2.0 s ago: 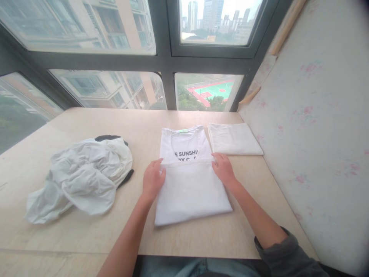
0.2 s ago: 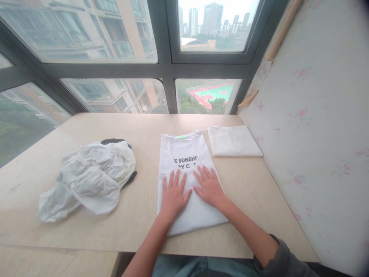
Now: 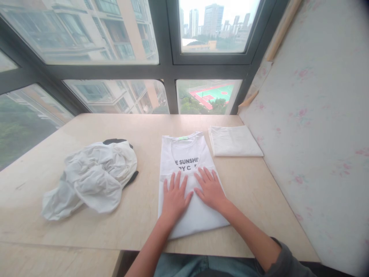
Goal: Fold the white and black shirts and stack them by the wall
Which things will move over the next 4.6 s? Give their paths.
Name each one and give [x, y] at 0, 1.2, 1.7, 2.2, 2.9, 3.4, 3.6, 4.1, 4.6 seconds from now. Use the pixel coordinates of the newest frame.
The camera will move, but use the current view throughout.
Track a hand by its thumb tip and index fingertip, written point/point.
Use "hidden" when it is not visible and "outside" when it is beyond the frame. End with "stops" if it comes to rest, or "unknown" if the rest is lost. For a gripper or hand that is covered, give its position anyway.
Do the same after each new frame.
white T-shirt with black lettering: [190, 185] [191, 213] [185, 185] [184, 175] [184, 174] [186, 177] [190, 187] [191, 188] [194, 196]
left hand: [190, 192]/[187, 177] [156, 275]/[166, 266] [148, 186]/[146, 179] [160, 163]/[156, 155] [181, 171]/[176, 159] [182, 176]/[176, 163] [185, 183]/[180, 169] [189, 183]/[190, 170] [165, 197]/[156, 187]
right hand: [196, 189]/[194, 175] [242, 259]/[225, 252] [222, 167]/[221, 158] [205, 156]/[205, 147] [191, 166]/[192, 156] [193, 170]/[194, 160] [197, 177]/[198, 166] [196, 178]/[193, 167] [221, 189]/[218, 179]

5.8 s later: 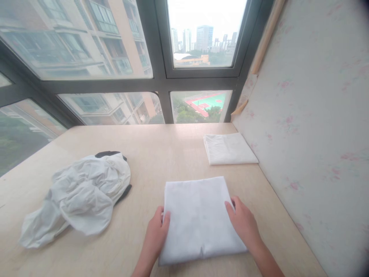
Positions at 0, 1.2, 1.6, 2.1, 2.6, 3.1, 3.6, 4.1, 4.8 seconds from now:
white T-shirt with black lettering: [199, 219] [232, 146] [226, 145] [225, 146] [226, 145] [229, 148] stops
white T-shirt with cartoon mouse print: [82, 197] [82, 197] [82, 197] [82, 197] [82, 197] [82, 197] [106, 187] [133, 175] [179, 183]
left hand: [169, 211]/[169, 214] [207, 148]/[206, 142] [208, 151]/[206, 144] [207, 153]/[206, 144] [207, 153]/[208, 148] [128, 183]/[118, 176] unknown
right hand: [229, 202]/[229, 206] [256, 141]/[256, 138] [244, 148]/[241, 143] [239, 148]/[240, 145] [231, 148]/[231, 144] [224, 178]/[221, 168] [225, 179]/[223, 172] [220, 183]/[218, 176] [202, 208]/[196, 199]

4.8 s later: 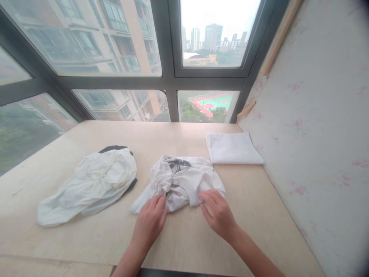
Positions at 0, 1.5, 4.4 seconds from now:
white T-shirt with cartoon mouse print: [182, 182] [187, 211] [180, 179]
left hand: [165, 208]/[165, 199] [169, 179]/[171, 172] [153, 118]/[150, 112]
right hand: [204, 206]/[199, 197] [177, 234]/[170, 223] [205, 110]/[204, 109]

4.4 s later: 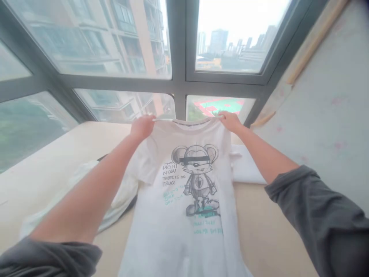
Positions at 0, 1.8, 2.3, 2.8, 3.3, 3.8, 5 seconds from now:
white T-shirt with cartoon mouse print: [187, 196] [186, 198] [188, 205] [188, 214] [187, 217] [189, 218] [195, 185]
left hand: [161, 125]/[157, 118] [139, 142]/[138, 141] [133, 230]/[131, 229] unknown

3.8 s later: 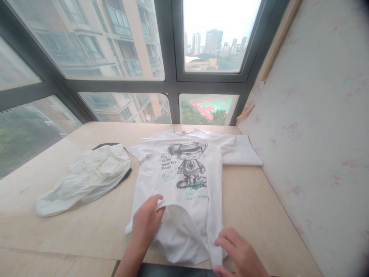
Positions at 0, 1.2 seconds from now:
white T-shirt with cartoon mouse print: [182, 192] [187, 169]
left hand: [160, 206]/[162, 200] [156, 186]/[157, 180]
right hand: [218, 257]/[219, 249] [248, 180]/[246, 179]

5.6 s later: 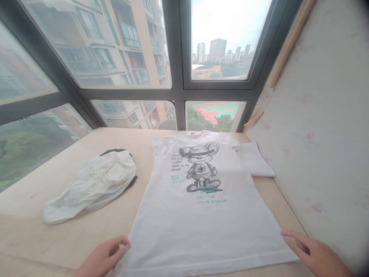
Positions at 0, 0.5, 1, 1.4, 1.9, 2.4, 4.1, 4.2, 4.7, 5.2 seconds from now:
white T-shirt with cartoon mouse print: [201, 196] [201, 187] [201, 188] [201, 187] [201, 187] [201, 188] [199, 185] stops
left hand: [132, 246]/[130, 253] [159, 147]/[156, 147] [146, 163]/[144, 166] [150, 146]/[143, 145] [147, 144]/[145, 144] [147, 146]/[142, 149] [145, 140]/[143, 141] [149, 138]/[147, 139] [157, 159]/[160, 154] [158, 160]/[161, 162]
right hand: [285, 242]/[282, 240] [204, 201]/[195, 197] [205, 203]/[195, 201] [204, 202]/[195, 201] [205, 202]/[196, 200] [204, 201]/[196, 199] [204, 201]/[196, 199] [204, 201]/[196, 199] [194, 171]/[190, 170] [167, 140]/[167, 138]

